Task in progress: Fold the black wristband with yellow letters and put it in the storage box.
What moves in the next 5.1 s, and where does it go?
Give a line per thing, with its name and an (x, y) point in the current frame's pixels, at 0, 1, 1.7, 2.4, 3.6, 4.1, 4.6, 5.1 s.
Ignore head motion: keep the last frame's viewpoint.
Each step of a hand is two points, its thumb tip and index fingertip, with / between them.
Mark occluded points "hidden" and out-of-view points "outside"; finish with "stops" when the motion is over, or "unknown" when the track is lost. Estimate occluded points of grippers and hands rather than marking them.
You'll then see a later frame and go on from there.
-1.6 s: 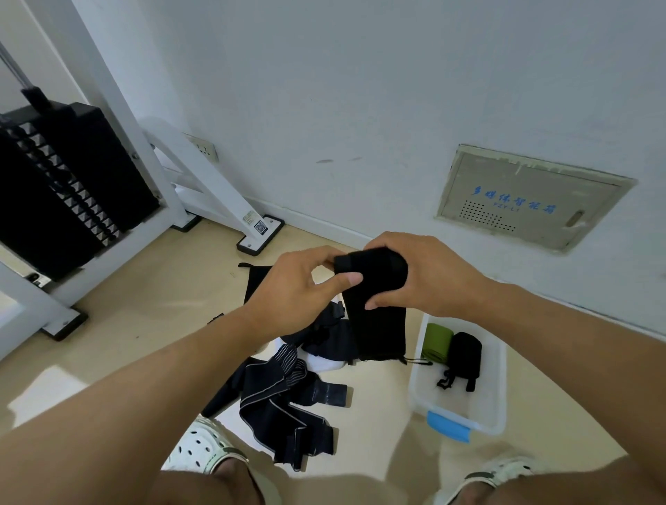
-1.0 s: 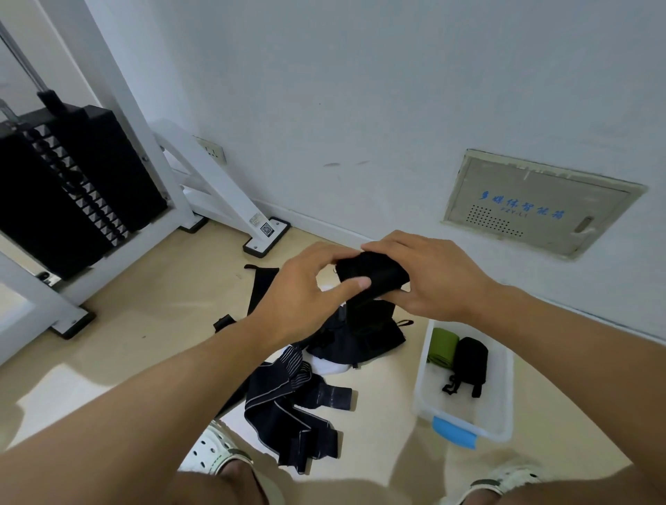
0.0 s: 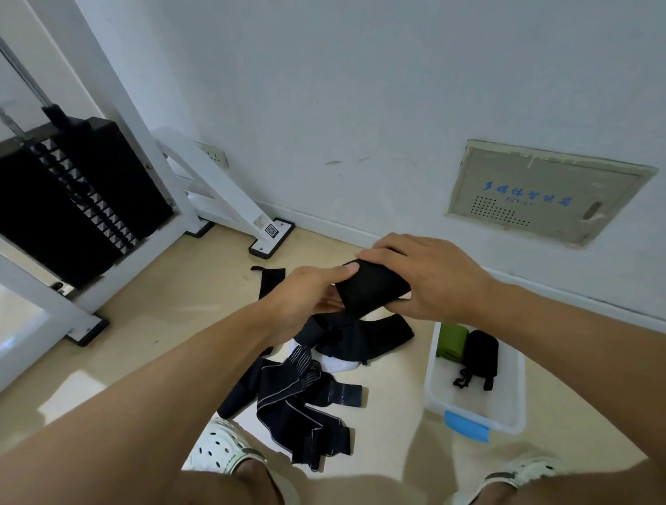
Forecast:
black wristband with thumb loop: (370, 288) (371, 279) (379, 294) (357, 270) (375, 300) (451, 304) (461, 357) (448, 364)
left hand: (356, 268)/(364, 288) (367, 293)/(360, 295) (383, 311)/(357, 246) (358, 273)/(356, 283) (381, 305)/(367, 287) (433, 316)/(409, 269) (452, 345)/(432, 305) (449, 350)/(433, 316)
right hand: (385, 299)/(361, 254) (376, 315)/(366, 248) (361, 278)/(372, 283) (370, 287)/(383, 280) (376, 325)/(360, 258) (448, 326)/(455, 282) (447, 365)/(465, 369) (437, 378)/(446, 381)

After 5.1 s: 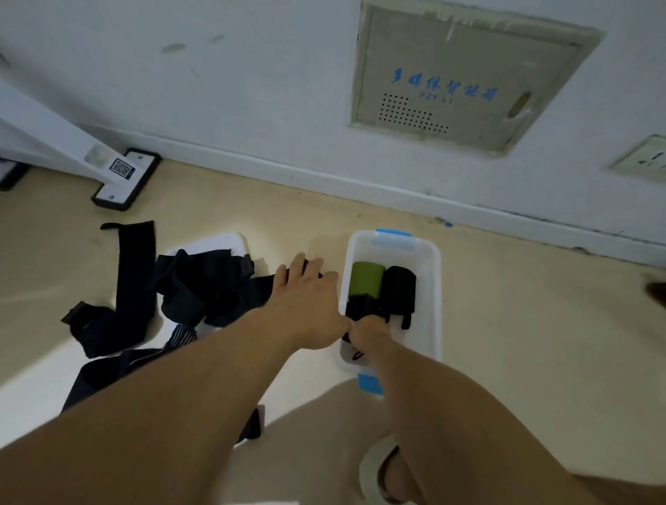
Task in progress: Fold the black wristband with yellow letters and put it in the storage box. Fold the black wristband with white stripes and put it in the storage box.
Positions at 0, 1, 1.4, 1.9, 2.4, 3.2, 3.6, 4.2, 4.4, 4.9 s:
black wristband with thumb loop: (364, 309) (362, 308) (376, 303) (285, 229) (201, 272) (148, 276) (177, 293) (145, 249) (146, 235) (195, 241)
left hand: (352, 317)/(333, 271) (351, 320)/(332, 286) (329, 321)/(309, 295) (304, 226)/(277, 200) (223, 338)/(190, 234) (130, 298)/(133, 191) (142, 345)/(159, 238) (136, 209)/(111, 209) (117, 209)/(128, 218) (137, 190)/(195, 205)
right hand: (353, 328)/(364, 326) (349, 317)/(381, 316) (369, 307)/(400, 300) (267, 281)/(247, 197) (215, 338)/(206, 244) (221, 283)/(188, 271) (275, 224)/(276, 232) (109, 351)/(177, 280) (95, 294)/(182, 242) (188, 290)/(207, 214)

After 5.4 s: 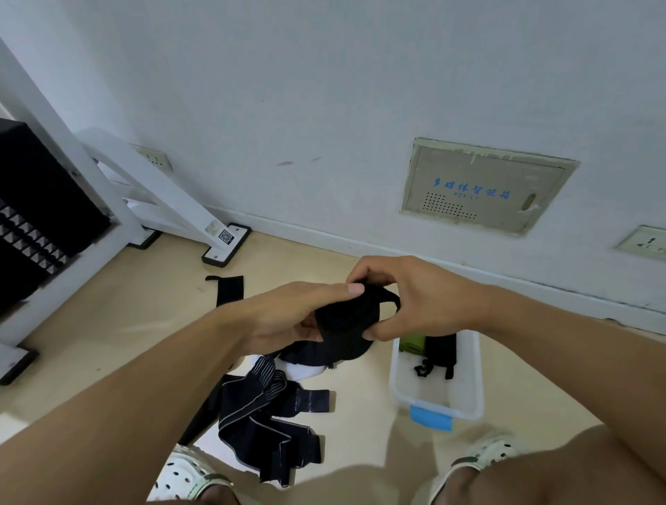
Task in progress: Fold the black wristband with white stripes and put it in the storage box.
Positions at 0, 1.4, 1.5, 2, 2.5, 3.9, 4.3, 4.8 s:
black wristband with thumb loop: (352, 318) (377, 313) (381, 307) (414, 310) (432, 369) (408, 363) stops
left hand: (361, 295)/(360, 310) (366, 287)/(359, 284) (367, 283)/(360, 283) (404, 295)/(401, 300) (420, 357)/(414, 342) (382, 348)/(374, 323) (376, 353)/(372, 323) (282, 383)/(276, 367)
right hand: (369, 330)/(350, 294) (366, 322)/(354, 297) (369, 316)/(371, 283) (405, 332)/(408, 308) (417, 365)/(428, 364) (408, 362)/(422, 374) (416, 342)/(426, 341) (317, 357)/(316, 341)

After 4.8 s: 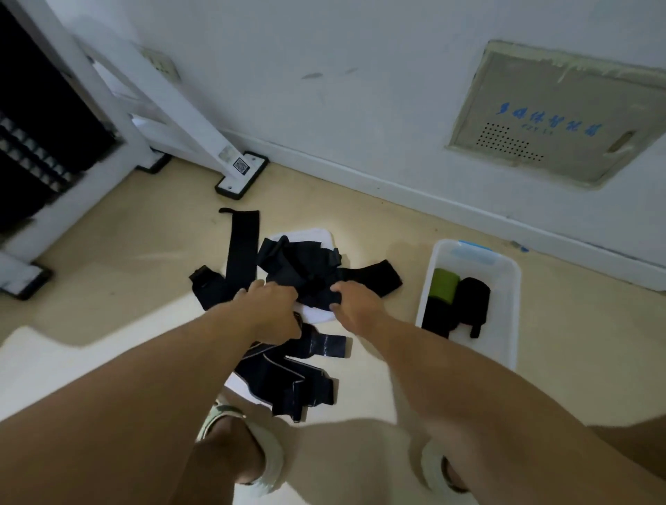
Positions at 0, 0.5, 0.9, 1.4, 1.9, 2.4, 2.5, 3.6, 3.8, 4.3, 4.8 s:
black wristband with white stripes: (279, 375) (279, 375) (267, 366) (261, 321) (335, 228) (337, 240) (334, 237) (384, 227) (369, 229) (384, 265) (395, 265)
left hand: (298, 330)/(291, 312) (247, 313)/(259, 291) (240, 306)/(246, 275) (245, 291)/(242, 271) (315, 214)/(323, 238) (289, 182)/(304, 189) (277, 181)/(289, 184) (383, 221)/(379, 201) (371, 199)/(335, 180) (388, 226)/(388, 191) (388, 197)/(401, 222)
right hand: (334, 304)/(334, 287) (284, 337)/(270, 304) (286, 342)/(271, 327) (283, 294)/(275, 291) (360, 171)/(353, 112) (356, 265)/(345, 267) (356, 271)/(343, 271) (408, 173)/(379, 208) (390, 203)/(383, 185) (413, 173)/(400, 179) (421, 163)/(433, 190)

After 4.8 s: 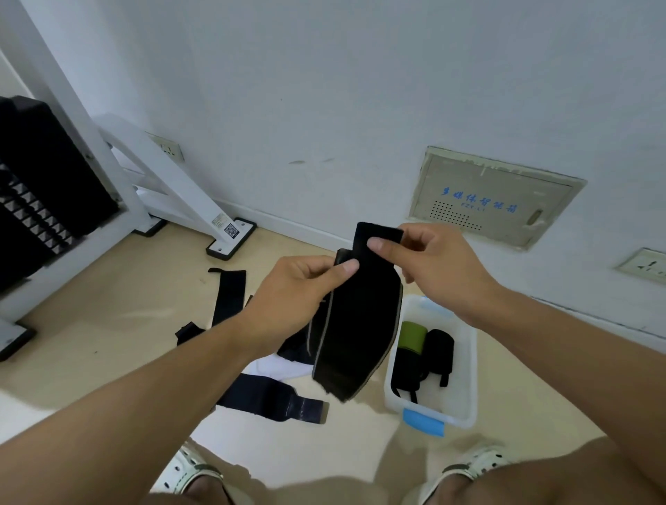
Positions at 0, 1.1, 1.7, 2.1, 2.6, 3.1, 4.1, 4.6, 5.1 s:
black wristband with white stripes: (359, 312) (356, 317) (358, 335) (355, 319) (357, 341) (355, 317) (341, 326) (366, 330) (352, 315)
left hand: (350, 263)/(361, 280) (327, 247)/(350, 261) (337, 259)/(362, 272) (338, 257)/(360, 276) (360, 294)/(359, 288) (363, 302)/(361, 291) (326, 289)/(341, 277) (349, 266)/(362, 283) (346, 295)/(345, 276)
right hand: (370, 241)/(383, 258) (351, 271)/(363, 264) (355, 273)/(364, 262) (353, 273)/(355, 250) (356, 267)/(366, 269) (362, 253)/(361, 246) (344, 309)/(341, 274) (356, 295)/(362, 276) (363, 304)/(349, 256)

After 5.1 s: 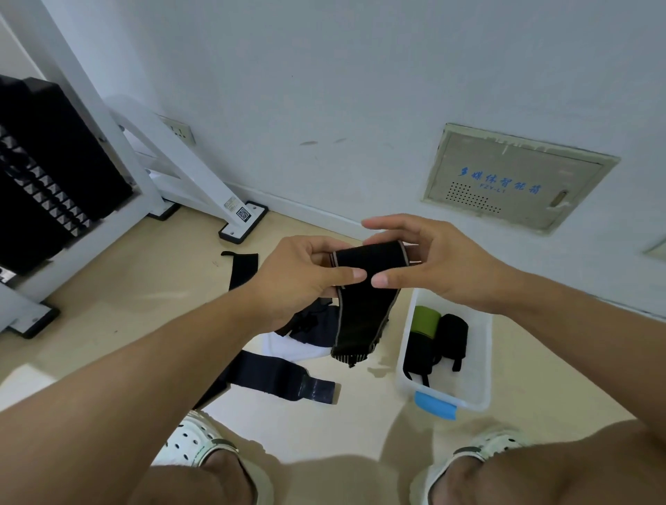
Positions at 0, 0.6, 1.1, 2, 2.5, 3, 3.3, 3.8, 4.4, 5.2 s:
black wristband with white stripes: (366, 297) (368, 310) (356, 283) (354, 281) (362, 291) (360, 297) (374, 286) (363, 300) (340, 276) (353, 248)
left hand: (360, 276)/(359, 257) (351, 231)/(367, 241) (339, 238)/(353, 247) (335, 247)/(324, 202) (345, 252)/(348, 232) (343, 255)/(338, 209) (356, 264)/(365, 256) (334, 272)/(320, 260) (289, 260)/(274, 250) (359, 265)/(361, 244)
right hand: (378, 285)/(364, 236) (361, 252)/(357, 228) (355, 260)/(350, 242) (348, 247)/(347, 222) (369, 270)/(364, 242) (358, 244)/(367, 212) (361, 252)/(376, 216) (393, 338)/(388, 321) (411, 284)/(402, 280) (355, 256)/(370, 235)

